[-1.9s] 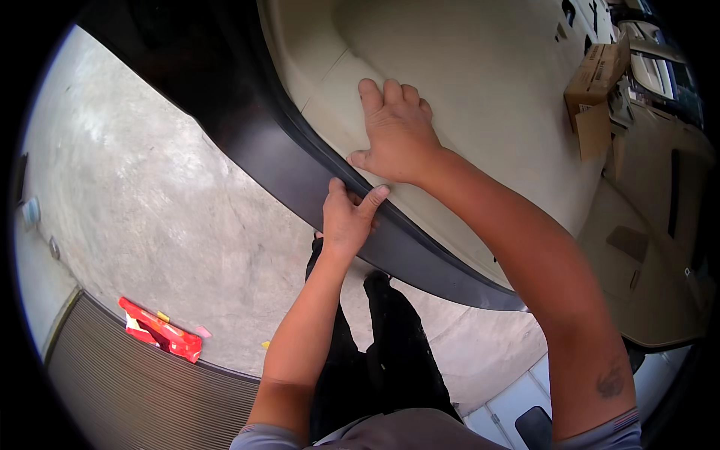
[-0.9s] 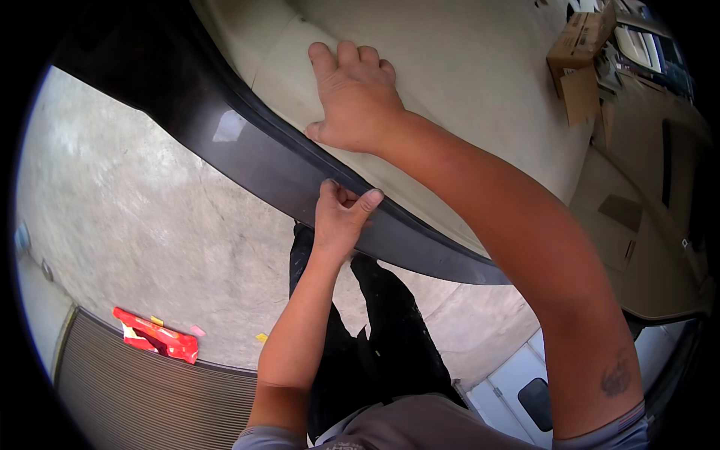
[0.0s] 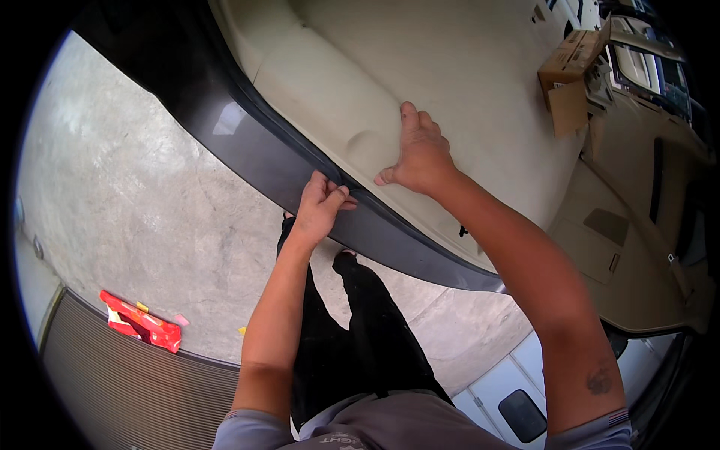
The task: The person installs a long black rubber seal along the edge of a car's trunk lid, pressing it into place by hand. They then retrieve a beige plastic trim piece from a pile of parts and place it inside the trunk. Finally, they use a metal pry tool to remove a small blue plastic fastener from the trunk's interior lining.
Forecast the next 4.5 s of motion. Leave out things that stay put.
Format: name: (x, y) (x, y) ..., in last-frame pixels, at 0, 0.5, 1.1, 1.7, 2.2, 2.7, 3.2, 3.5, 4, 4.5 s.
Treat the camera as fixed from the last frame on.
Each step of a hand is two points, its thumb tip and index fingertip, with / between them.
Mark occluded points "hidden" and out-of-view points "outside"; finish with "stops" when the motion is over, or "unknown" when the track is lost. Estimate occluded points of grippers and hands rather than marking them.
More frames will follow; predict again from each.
long black rubber seal: (377, 207) (390, 208) (420, 210) (427, 215) (417, 226) (437, 256) stops
beige plastic sill trim panel: (456, 223) (464, 225) (466, 230) (465, 232) (466, 231) (440, 225) (475, 221) (480, 219) (481, 213) (487, 216)
left hand: (345, 183)/(341, 179) (356, 182)/(349, 181) (389, 178)/(372, 186) (387, 194)/(370, 195) (373, 175)/(355, 166) (408, 103)/(384, 109) (400, 115)/(387, 117) (386, 125)/(376, 122) (390, 128)/(381, 126) (588, 83)/(558, 80)
right hand: (383, 181)/(407, 111) (378, 174)/(399, 103) (400, 176)/(419, 104) (405, 184)/(432, 113) (406, 187)/(429, 119) (393, 193)/(414, 131) (420, 193)/(432, 190) (395, 160)/(396, 176) (417, 143)/(414, 163) (411, 132)/(406, 139)

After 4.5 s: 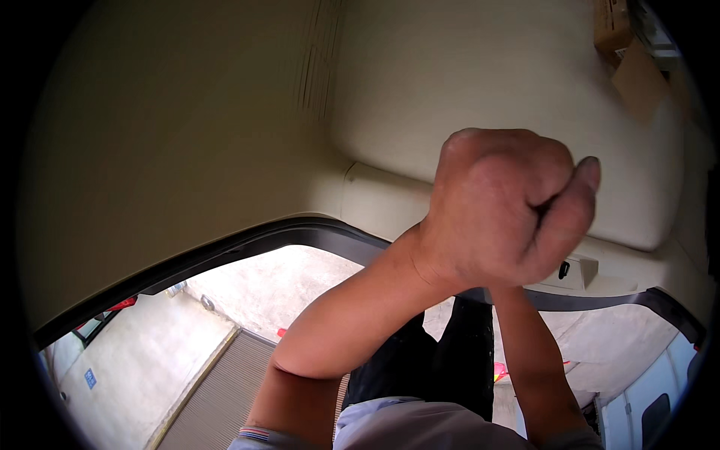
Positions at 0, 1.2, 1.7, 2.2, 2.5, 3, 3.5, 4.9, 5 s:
long black rubber seal: (546, 296) (546, 296) (546, 296) (546, 296) (546, 296) (503, 262) (515, 245) (558, 243) (558, 248)
beige plastic sill trim panel: (568, 264) (563, 257) (545, 256) (580, 271) (579, 292) (562, 269) (565, 244) (586, 268) (586, 266)
left hand: (581, 168)/(526, 207) (383, 180)/(366, 183) (346, 166)/(332, 176) (574, 271)/(595, 230) (564, 277)/(614, 249) (563, 269)/(614, 248) (572, 258)/(619, 239) (558, 271)/(601, 260) (562, 266)/(602, 262)
right hand: (482, 204)/(482, 210) (476, 198)/(479, 209) (569, 224)/(571, 221) (626, 259)/(630, 256) (602, 282)/(608, 281) (474, 265)/(499, 262) (479, 266)/(474, 253) (503, 265)/(504, 257) (502, 270)/(501, 262)

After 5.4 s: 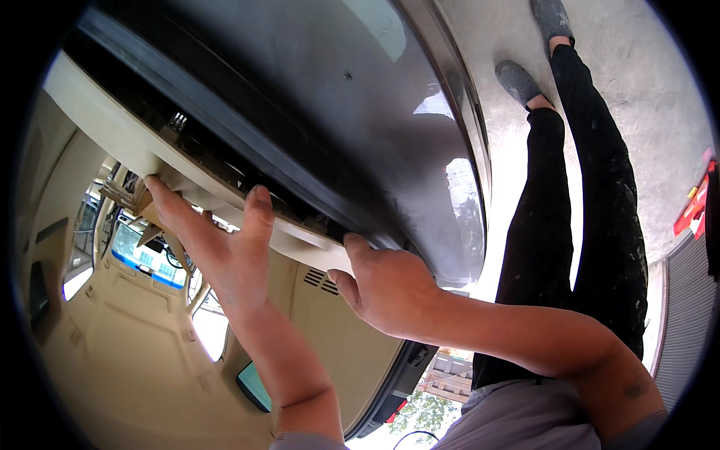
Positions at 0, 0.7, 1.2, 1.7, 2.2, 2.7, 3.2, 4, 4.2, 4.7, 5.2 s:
long black rubber seal: (248, 152) (225, 152) (215, 170) (209, 151) (246, 143) stops
beige plastic sill trim panel: (197, 186) (186, 182) (186, 170) (176, 170) (224, 193) (191, 220) (129, 204) (319, 133) (326, 73) (268, 246) (262, 268)
left hand: (262, 187)/(158, 180) (272, 181)/(156, 188) (247, 201)/(158, 179) (244, 208)/(172, 184) (273, 184)/(206, 170) (162, 121)/(152, 116) (190, 72)/(141, 121) (144, 58)/(134, 104) (125, 58)/(136, 97) (373, 269)/(377, 269) (377, 265)/(381, 265)
right hand: (337, 276)/(360, 258) (329, 248)/(347, 266) (335, 268)/(359, 275) (347, 282)/(376, 288) (142, 422)/(150, 411) (114, 172)/(122, 159) unknown

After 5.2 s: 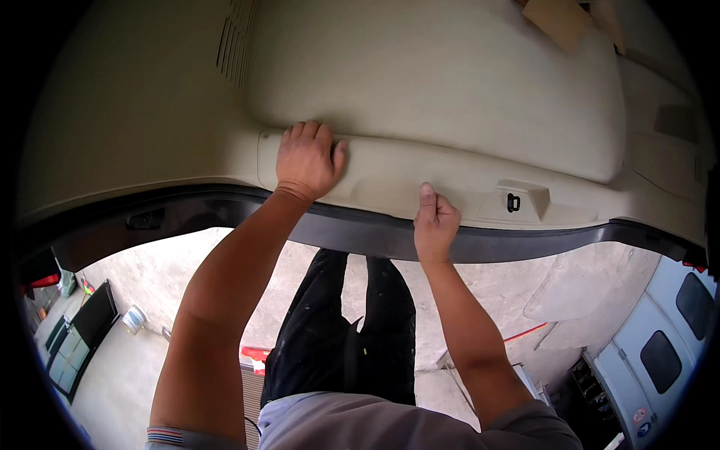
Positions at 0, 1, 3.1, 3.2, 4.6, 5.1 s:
beige plastic sill trim panel: (512, 196) (514, 198) (495, 192) (495, 192) (489, 187) (485, 188)
left hand: (341, 144)/(327, 141) (331, 142)/(325, 135) (468, 177)/(473, 147) (468, 177)/(473, 146) (464, 172)/(472, 142) (460, 175)/(470, 145)
right hand: (423, 188)/(424, 217) (403, 223)/(394, 247) (449, 226)/(443, 243) (449, 227)/(444, 244) (495, 218)/(484, 233) (502, 226)/(490, 233)

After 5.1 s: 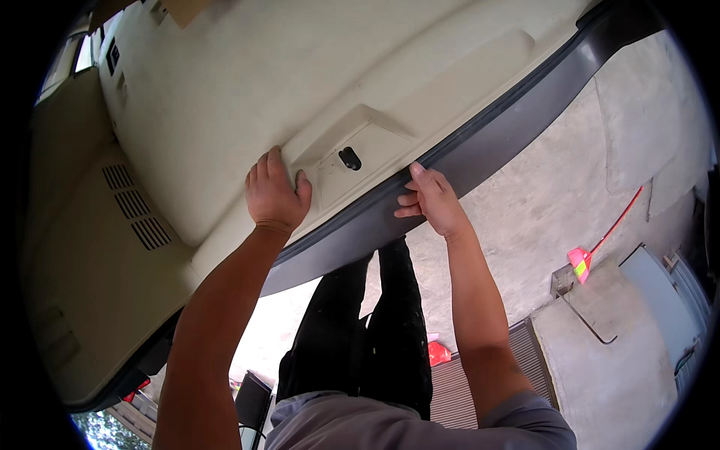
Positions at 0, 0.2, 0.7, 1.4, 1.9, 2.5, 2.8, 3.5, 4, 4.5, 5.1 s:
long black rubber seal: (380, 188) (379, 189) (379, 190) (379, 196) (386, 184) (404, 168) (406, 169) (413, 165) (410, 164) (419, 162) (422, 153)
beige plastic sill trim panel: (347, 152) (348, 151) (345, 153) (340, 166) (333, 163) (408, 142) (398, 147) (394, 144) (391, 140) (395, 144) (462, 45)
left hand: (298, 174)/(276, 146) (299, 172)/(276, 144) (297, 175)/(275, 147) (296, 186)/(274, 153) (299, 177)/(271, 147) (453, 107)/(419, 18) (450, 106)/(418, 20) (447, 104)/(416, 17) (442, 104)/(413, 17) (447, 106)/(414, 19) (449, 108)/(415, 26)
right hand: (402, 170)/(408, 182) (396, 165)/(407, 175) (422, 146)/(432, 140) (443, 150)/(448, 154) (448, 144)/(457, 151) (444, 124)/(460, 135) (449, 113)/(475, 105) (477, 110)/(475, 90) (467, 110)/(477, 86) (468, 94)/(490, 90) outside/(587, 5)

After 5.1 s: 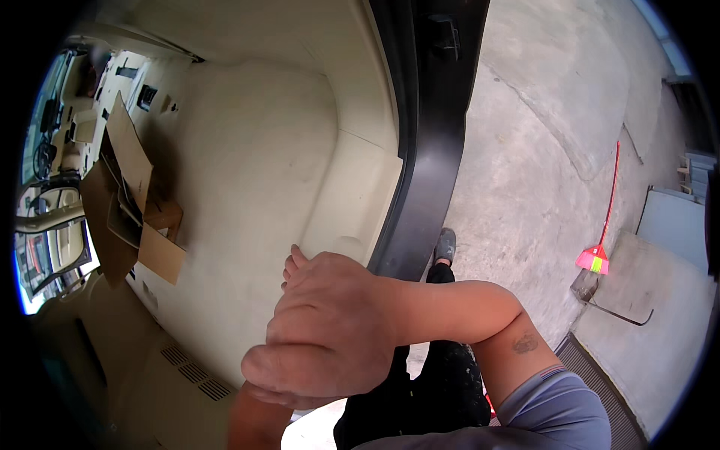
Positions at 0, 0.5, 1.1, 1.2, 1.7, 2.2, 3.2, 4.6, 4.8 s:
long black rubber seal: (380, 250) (380, 250) (380, 250) (380, 250) (383, 262) (373, 266) (378, 239) (376, 243) (375, 250)
beige plastic sill trim panel: (338, 231) (290, 321) (324, 330) (335, 324) (348, 278) (312, 268) (289, 334) stops
left hand: (347, 287)/(297, 244) (350, 290)/(300, 249) (351, 276)/(297, 239) (363, 255)/(307, 217) (381, 196)/(327, 162) (387, 195)/(331, 161) (391, 189)/(337, 159) stops
right hand: (279, 299)/(303, 286) (274, 187)/(293, 187) (331, 158)/(348, 167) (349, 147)/(360, 153) (397, 159)/(422, 169) (406, 149)/(425, 130) (424, 142)/(415, 123) (422, 150)/(418, 137) (418, 150)/(417, 144)

